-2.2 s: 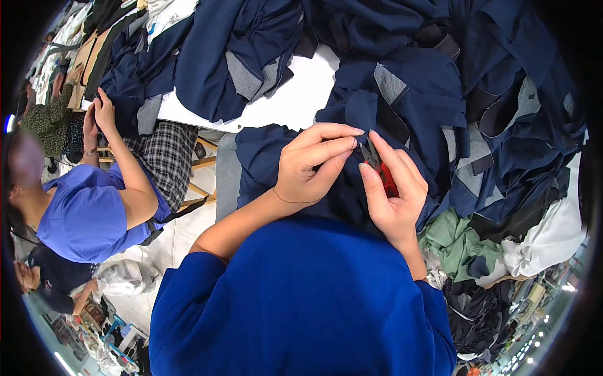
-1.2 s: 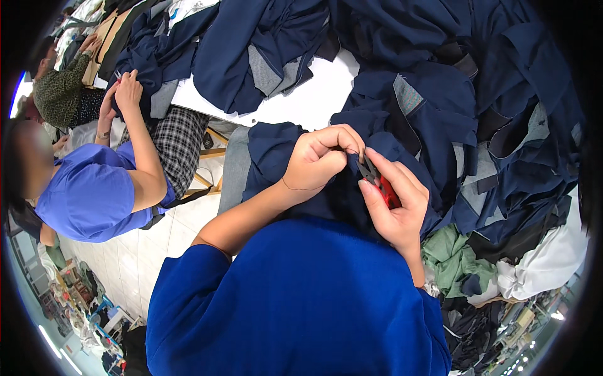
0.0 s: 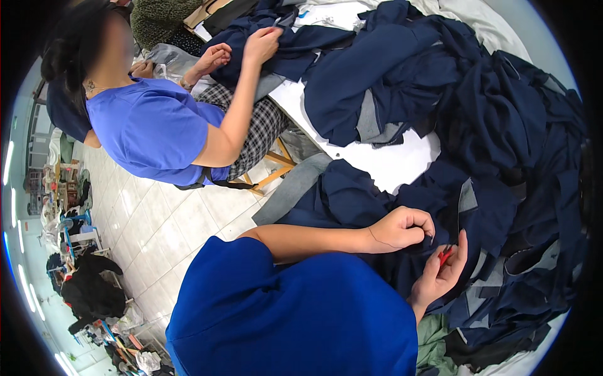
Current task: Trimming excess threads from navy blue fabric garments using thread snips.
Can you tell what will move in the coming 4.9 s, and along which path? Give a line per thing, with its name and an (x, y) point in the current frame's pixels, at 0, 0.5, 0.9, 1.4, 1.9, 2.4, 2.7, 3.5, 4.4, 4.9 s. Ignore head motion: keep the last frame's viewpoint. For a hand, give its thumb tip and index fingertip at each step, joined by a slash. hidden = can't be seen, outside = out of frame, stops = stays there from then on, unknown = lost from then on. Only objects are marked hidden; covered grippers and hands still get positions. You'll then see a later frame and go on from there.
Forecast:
red-handled thread snips: (444, 258) (446, 251) (448, 234) (457, 232) (475, 218) (459, 209) (445, 208) (445, 208) (456, 201) (462, 203)
navy garment with gray lining: (407, 252) (409, 242) (412, 229) (427, 223) (438, 223) (427, 206) (416, 209) (416, 208) (422, 211) (421, 217)
left hand: (419, 239)/(426, 242) (426, 238)/(427, 235) (422, 219)/(426, 214) (434, 217)/(433, 210) (450, 202)/(452, 199) (424, 175)/(431, 170) (424, 185)/(431, 180) (423, 183)/(431, 176) (432, 188)/(437, 182) (432, 198)/(436, 193)
right hand: (435, 252)/(458, 234) (430, 238)/(434, 222) (431, 219)/(433, 214) (442, 216)/(444, 214) (464, 198)/(464, 197) (449, 203)/(459, 175) (430, 206)/(449, 176) (429, 203)/(445, 177) (455, 188)/(464, 168) (451, 189)/(448, 189)

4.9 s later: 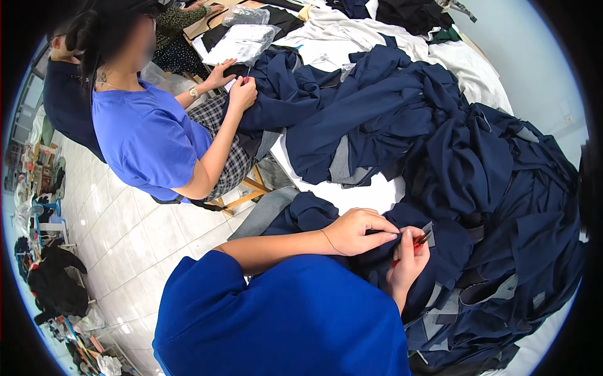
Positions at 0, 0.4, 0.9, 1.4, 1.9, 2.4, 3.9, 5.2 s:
red-handled thread snips: (417, 243) (421, 248) (408, 233) (396, 238) (394, 237) (394, 236) (400, 252) (393, 238)
navy garment with gray lining: (379, 254) (378, 255) (375, 240) (369, 242) (367, 241) (367, 241) (366, 252) (366, 243)
left hand: (390, 239)/(394, 234) (389, 239)/(395, 234) (376, 217)/(380, 213) (373, 221)/(379, 215) (372, 222)/(378, 214) (372, 219)/(379, 212) (375, 234)/(380, 228) (372, 222)/(378, 217)
right hand: (408, 231)/(406, 231) (411, 232)/(409, 231) (398, 235)/(407, 215) (384, 233)/(397, 213) (384, 234)/(395, 214) (383, 231)/(396, 211) (384, 234)/(390, 229) (381, 226)/(382, 216)

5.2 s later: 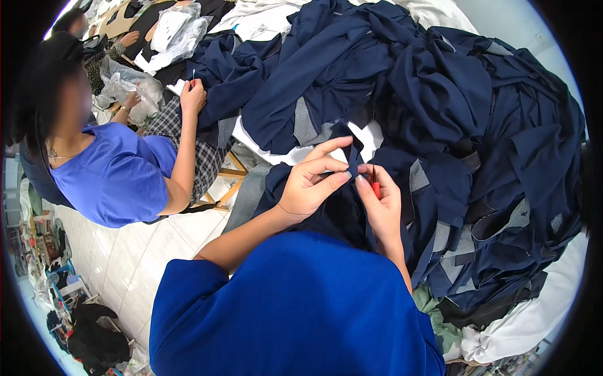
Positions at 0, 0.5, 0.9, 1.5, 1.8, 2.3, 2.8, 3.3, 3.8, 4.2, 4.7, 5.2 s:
red-handled thread snips: (376, 188) (380, 183) (374, 190) (373, 191) (384, 168) (376, 186) (373, 192) (370, 202) (369, 204) (385, 192) (405, 194) (399, 200)
navy garment with gray lining: (347, 201) (350, 199) (347, 200) (346, 200) (353, 202) (350, 200) (348, 203) (345, 207) (345, 208) (351, 209) (355, 214) (359, 213)
left hand: (345, 177)/(350, 170) (342, 178)/(346, 168) (339, 175)/(349, 169) (332, 176)/(348, 171) (340, 185)/(352, 183) (343, 175)/(351, 165) (337, 180)/(349, 175) (331, 185)/(347, 188) (330, 186)/(343, 190) (337, 196)/(350, 201) (344, 204)/(359, 214) (354, 198)/(360, 200)
right hand: (359, 179)/(358, 167) (370, 188)/(377, 162) (361, 193)/(371, 169) (360, 190)/(368, 167) (386, 172)/(379, 156) (364, 188)/(371, 166) (362, 194)/(368, 172) (359, 204)/(363, 180) (360, 206)/(362, 183) (368, 196)/(375, 173) (410, 177)/(392, 182) (376, 195)/(383, 184)

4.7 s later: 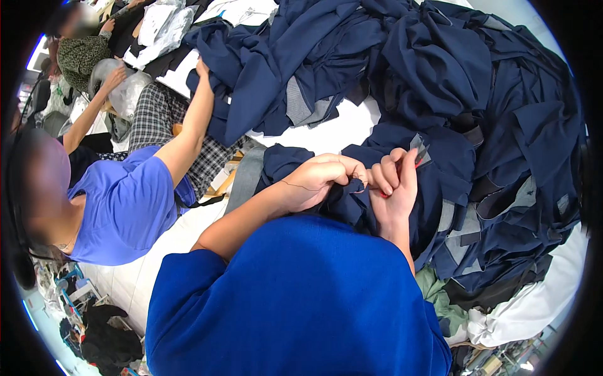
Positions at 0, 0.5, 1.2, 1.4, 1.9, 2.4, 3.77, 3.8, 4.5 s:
red-handled thread snips: (405, 171) (400, 178) (385, 185) (393, 182) (390, 186) (388, 193) (391, 200) (391, 200) (393, 193)
left hand: (341, 183)/(357, 193) (350, 176)/(358, 179) (355, 170)/(356, 164) (356, 175)/(359, 169) (352, 177)/(357, 168) (352, 178)/(357, 169) (360, 175)/(361, 167) (360, 174)/(361, 167) unknown
right hand: (410, 153)/(391, 158) (375, 172)/(382, 160) (369, 183)/(380, 157) (374, 180)/(386, 153) (368, 180)/(373, 168) (369, 179)/(375, 175) (378, 199)/(387, 179) (377, 198)/(387, 178) (378, 191)/(386, 171)

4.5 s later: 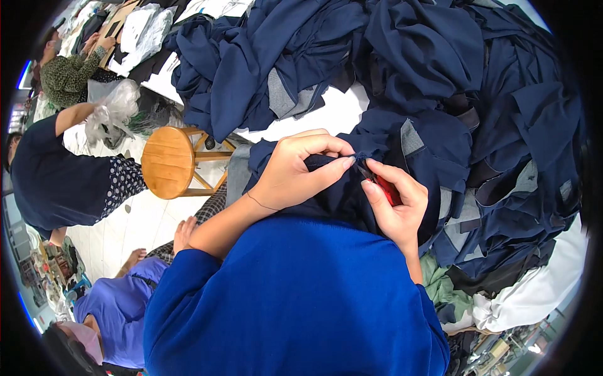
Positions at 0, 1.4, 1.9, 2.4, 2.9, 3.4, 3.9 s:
red-handled thread snips: (381, 184) (381, 182) (383, 183) (402, 177) (469, 201) (428, 165) (394, 183)
right hand: (365, 182)/(371, 161) (364, 183)/(373, 163) (366, 183)/(376, 165) (377, 167)/(379, 160) (478, 181)/(468, 184) (421, 149)/(413, 149) (374, 165)/(375, 159)

